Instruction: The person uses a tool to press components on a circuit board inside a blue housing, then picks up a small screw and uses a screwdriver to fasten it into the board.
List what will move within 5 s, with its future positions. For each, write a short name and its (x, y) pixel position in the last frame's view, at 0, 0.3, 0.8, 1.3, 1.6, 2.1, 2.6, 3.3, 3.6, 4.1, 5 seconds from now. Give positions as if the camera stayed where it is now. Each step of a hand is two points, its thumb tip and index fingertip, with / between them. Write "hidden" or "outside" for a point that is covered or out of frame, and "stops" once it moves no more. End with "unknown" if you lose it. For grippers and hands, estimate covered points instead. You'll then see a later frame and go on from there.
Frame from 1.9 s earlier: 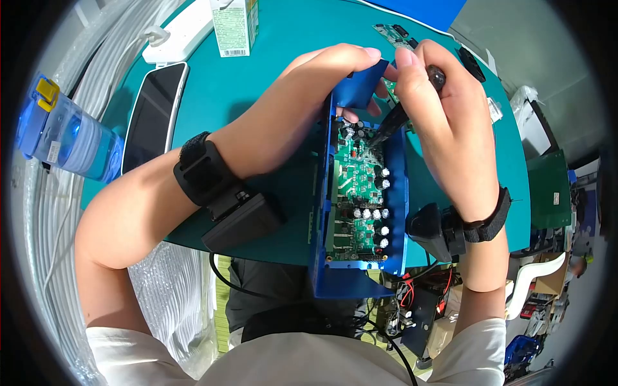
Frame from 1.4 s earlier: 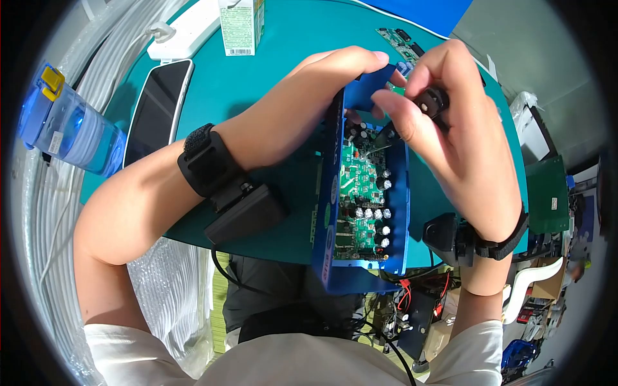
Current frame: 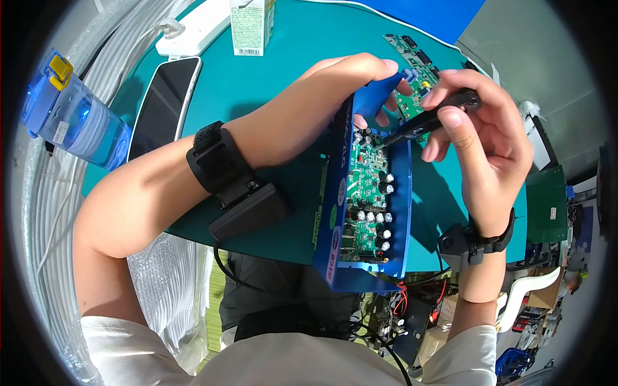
black screwdriver: (428, 121) (421, 126) (416, 124) (411, 118) (416, 119) (415, 127) (420, 131) (412, 124) (427, 136) (413, 132) (414, 119)
left hand: (393, 66)/(398, 92) (391, 65)/(403, 88) (388, 63)/(403, 87) (390, 62)/(405, 89) (392, 66)/(405, 91) (389, 60)/(393, 99) (380, 47)/(394, 87) (386, 63)/(394, 99) (383, 58)/(399, 88) (386, 59)/(396, 89) (395, 66)/(388, 103)
right hand: (451, 110)/(444, 73) (441, 111)/(438, 80) (435, 107)/(430, 78) (435, 96)/(429, 68) (440, 94)/(434, 68) (436, 116)/(426, 79) (431, 120)/(412, 71) (432, 118)/(435, 69) (442, 122)/(432, 89) (421, 123)/(420, 73) (450, 109)/(437, 49)

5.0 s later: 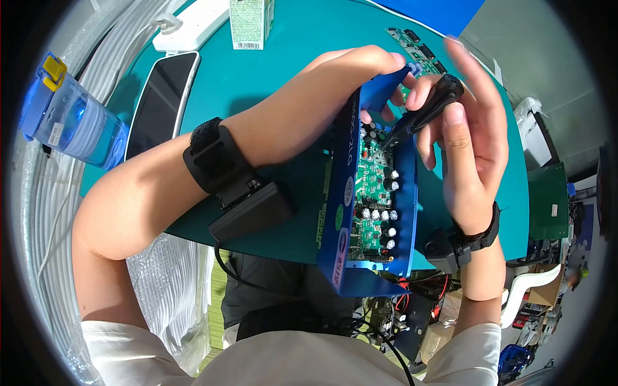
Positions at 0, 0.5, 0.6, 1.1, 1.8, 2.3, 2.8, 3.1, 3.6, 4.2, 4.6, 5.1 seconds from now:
black screwdriver: (422, 115) (425, 128) (425, 125) (424, 113) (424, 118) (425, 117) (420, 117) (428, 128) (421, 116) (430, 121) (421, 117) (421, 110)
left hand: (403, 59)/(395, 98) (399, 55)/(405, 85) (398, 56)/(404, 86) (394, 52)/(394, 89) (397, 55)/(407, 79) (415, 63)/(407, 105) (400, 55)/(406, 96) (394, 48)/(407, 83) (409, 55)/(400, 101) (396, 58)/(398, 90) (400, 53)/(407, 87) (401, 46)/(389, 98)
right hand: (460, 105)/(446, 43) (428, 110)/(427, 86) (420, 121)/(420, 87) (455, 109)/(432, 75) (436, 109)/(419, 81) (439, 113)/(421, 67) (436, 109)/(444, 46) (430, 122)/(423, 55) (435, 112)/(425, 56) (412, 125)/(412, 70) (425, 110)/(416, 79) (447, 104)/(425, 57)

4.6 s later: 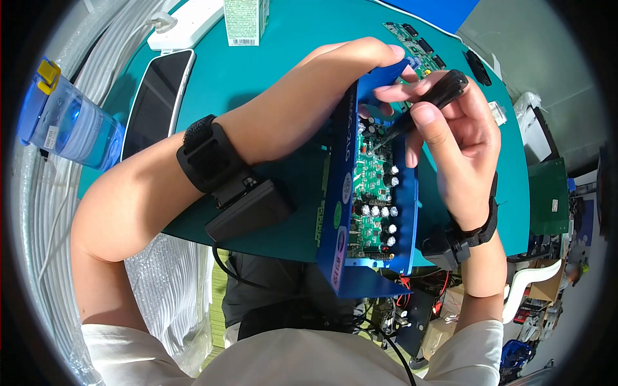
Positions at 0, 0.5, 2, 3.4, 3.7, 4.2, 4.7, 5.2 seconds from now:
black screwdriver: (420, 111) (420, 104) (426, 115) (412, 149) (405, 145) (411, 147) stops
blue metal housing cover: (342, 179) (342, 177) (342, 179) (343, 179) (343, 177) (359, 173) (349, 175) (344, 175)
left hand: (397, 46)/(405, 81) (399, 38)/(387, 92) (394, 44)/(405, 74) (398, 47)/(408, 85) (398, 43)/(413, 81) (409, 33)/(424, 70) (399, 35)/(418, 69) (397, 37)/(415, 74)
right hand: (425, 104)/(414, 72) (447, 97)/(423, 50) (435, 104)/(425, 45) (393, 151)/(399, 140) (386, 156)/(392, 143) (395, 162)/(399, 146) (388, 160)/(390, 143) (384, 160)/(390, 146)

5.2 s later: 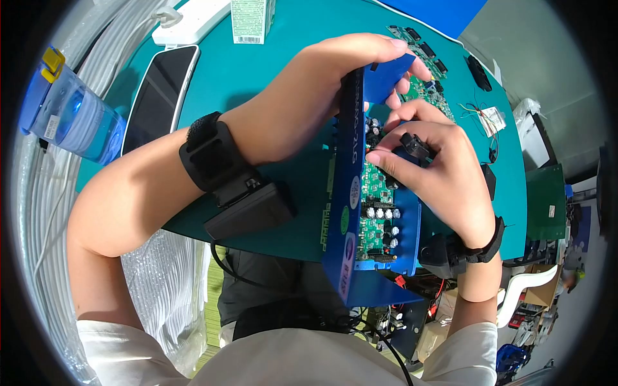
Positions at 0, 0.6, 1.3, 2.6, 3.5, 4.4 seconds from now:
black screwdriver: (413, 148) (410, 150) (403, 155) (396, 154) (403, 151) (406, 146)
left hand: (406, 41)/(420, 77) (399, 48)/(418, 85) (399, 53)/(415, 85) (399, 57)/(416, 86) stops

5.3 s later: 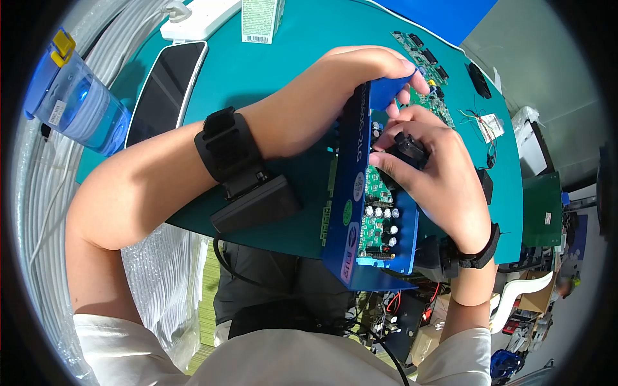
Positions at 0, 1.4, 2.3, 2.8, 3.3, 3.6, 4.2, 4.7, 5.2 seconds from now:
black screwdriver: (408, 149) (408, 150) (408, 150) (409, 149) (483, 121) (483, 128) (494, 164) (493, 173) (492, 173)
small silver screw: hidden hidden hidden hidden (438, 85) (441, 85) (458, 106) (458, 114) (456, 113)
right hand: (383, 157)/(394, 140) (395, 158)/(398, 143) (384, 157)/(392, 147) (394, 148)/(395, 137) (444, 88)/(436, 83) (448, 91)/(445, 84) (453, 115)/(467, 104) (449, 121)/(466, 99) (452, 116)/(465, 106)

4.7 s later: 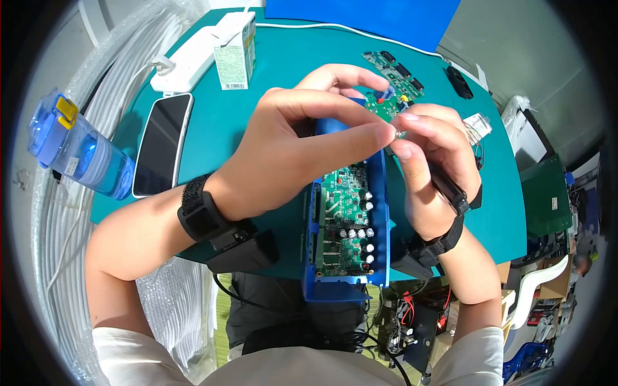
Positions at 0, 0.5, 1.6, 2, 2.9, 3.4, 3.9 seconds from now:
black screwdriver: (444, 183) (444, 183) (443, 183) (453, 182) (477, 163) (485, 155) (480, 165)
left hand: (373, 142)/(374, 141) (371, 147)/(376, 141) (373, 144)/(381, 134) (375, 141)/(377, 135) (376, 140)/(378, 131) (378, 140)/(385, 130) (379, 147)/(381, 138)
right hand: (393, 142)/(404, 118) (396, 136)/(404, 125) (401, 137)/(411, 123) (469, 154)/(435, 134) (461, 170)/(445, 125) (479, 159)/(443, 135) (466, 154)/(447, 144)

